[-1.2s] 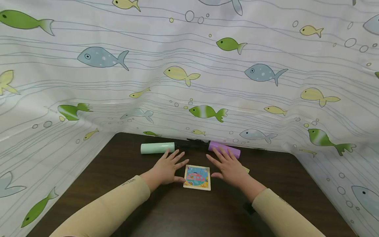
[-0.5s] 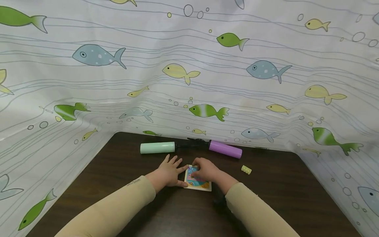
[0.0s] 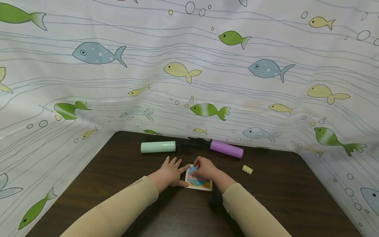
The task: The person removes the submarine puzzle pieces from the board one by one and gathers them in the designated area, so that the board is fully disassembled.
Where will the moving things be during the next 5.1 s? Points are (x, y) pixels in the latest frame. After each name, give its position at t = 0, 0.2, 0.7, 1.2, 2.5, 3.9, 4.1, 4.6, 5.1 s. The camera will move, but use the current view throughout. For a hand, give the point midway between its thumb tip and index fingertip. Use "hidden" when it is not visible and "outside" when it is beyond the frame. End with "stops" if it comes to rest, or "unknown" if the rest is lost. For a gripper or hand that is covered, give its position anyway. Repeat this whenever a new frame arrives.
light blue corner puzzle piece: (192, 169) (192, 169) (192, 169) (192, 169) (193, 170) (202, 166) (216, 168) (222, 173) hidden
right hand: (189, 172) (189, 172) (189, 172) (188, 172) (189, 173) (204, 165) (216, 167) (225, 171) (204, 170)

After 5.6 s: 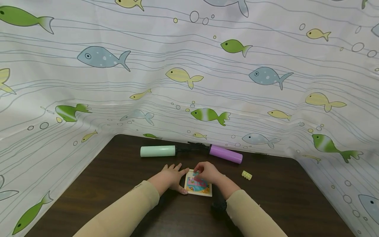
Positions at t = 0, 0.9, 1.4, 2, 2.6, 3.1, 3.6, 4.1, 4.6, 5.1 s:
blue edge puzzle piece: (197, 174) (198, 174) (198, 174) (197, 172) (227, 173) (238, 181) stops
right hand: (191, 177) (191, 178) (193, 175) (195, 171) (225, 171) (237, 178) (226, 175) (203, 178) (201, 180) (200, 180)

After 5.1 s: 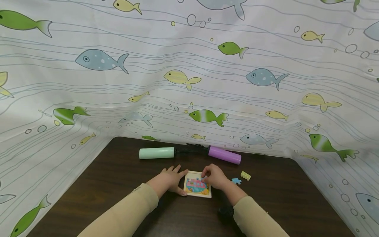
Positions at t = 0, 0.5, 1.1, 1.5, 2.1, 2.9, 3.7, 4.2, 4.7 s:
blue corner puzzle piece: (204, 178) (205, 176) (220, 175) (250, 184) (251, 188) stops
pink submarine edge puzzle piece: (191, 183) (191, 183) (191, 183) (191, 183) (191, 183) (191, 183) (191, 182) (195, 179) (218, 187)
right hand: (199, 181) (203, 175) (219, 172) (249, 180) (246, 175) (189, 182) (191, 181) (195, 180) (218, 185)

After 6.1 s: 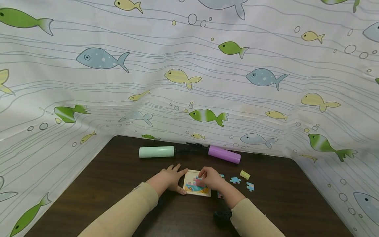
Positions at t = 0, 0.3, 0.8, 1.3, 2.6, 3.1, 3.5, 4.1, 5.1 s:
pink submarine center puzzle piece: (197, 182) (197, 181) (198, 181) (200, 179) (239, 196) stops
right hand: (194, 182) (195, 184) (195, 182) (197, 179) (238, 194) (215, 183) (202, 184) stops

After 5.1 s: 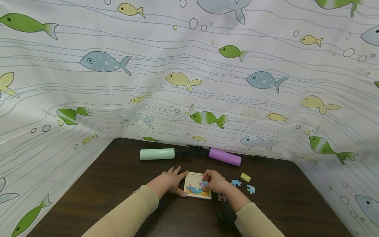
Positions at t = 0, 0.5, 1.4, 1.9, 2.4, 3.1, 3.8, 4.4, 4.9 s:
pink and blue puzzle piece: (204, 184) (204, 184) (255, 203) stops
orange and blue corner puzzle piece: (190, 190) (190, 190) (190, 190) (190, 190) (190, 190) (190, 190) (190, 190) (191, 188) (203, 188)
right hand: (200, 187) (201, 182) (251, 199) (248, 197) (214, 192) (189, 191) (189, 192) (189, 190) (202, 189)

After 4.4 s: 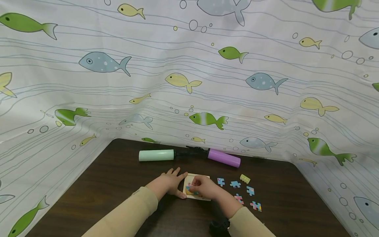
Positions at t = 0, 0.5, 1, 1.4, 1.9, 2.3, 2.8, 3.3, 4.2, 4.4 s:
orange and blue corner puzzle piece: (190, 189) (203, 190) (221, 209) (223, 213) stops
right hand: (188, 191) (201, 191) (219, 208) (222, 212) (217, 206) (200, 198) (196, 194) (196, 194) (199, 191) (203, 191)

